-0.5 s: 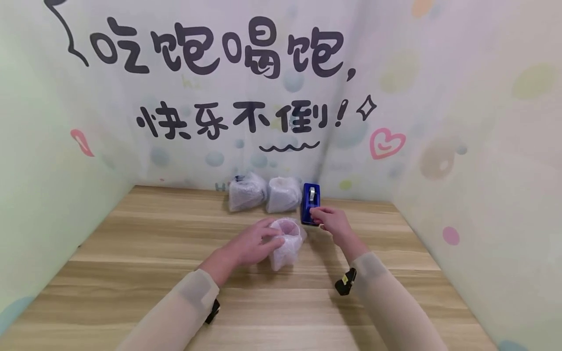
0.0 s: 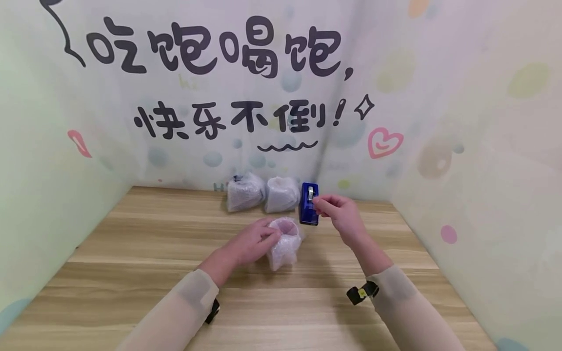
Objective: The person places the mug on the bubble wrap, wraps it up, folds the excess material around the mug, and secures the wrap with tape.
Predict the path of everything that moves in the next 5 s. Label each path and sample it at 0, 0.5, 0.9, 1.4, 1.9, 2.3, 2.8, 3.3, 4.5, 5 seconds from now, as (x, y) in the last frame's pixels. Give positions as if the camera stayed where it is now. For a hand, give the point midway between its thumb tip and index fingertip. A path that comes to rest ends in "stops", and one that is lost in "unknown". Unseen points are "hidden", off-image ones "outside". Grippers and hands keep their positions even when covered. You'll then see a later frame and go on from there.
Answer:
strip of clear tape: (314, 212) (292, 212) (287, 210) (285, 214) (284, 218) (284, 220) (283, 223) (282, 229) hidden hidden
left hand: (279, 234) (280, 233) (281, 233) (285, 240) (285, 239) (287, 243) (287, 243) (288, 244) (283, 234) unknown
right hand: (313, 202) (290, 200) (286, 198) (283, 199) (282, 201) (281, 204) (280, 213) (279, 216) (294, 211) (284, 256)

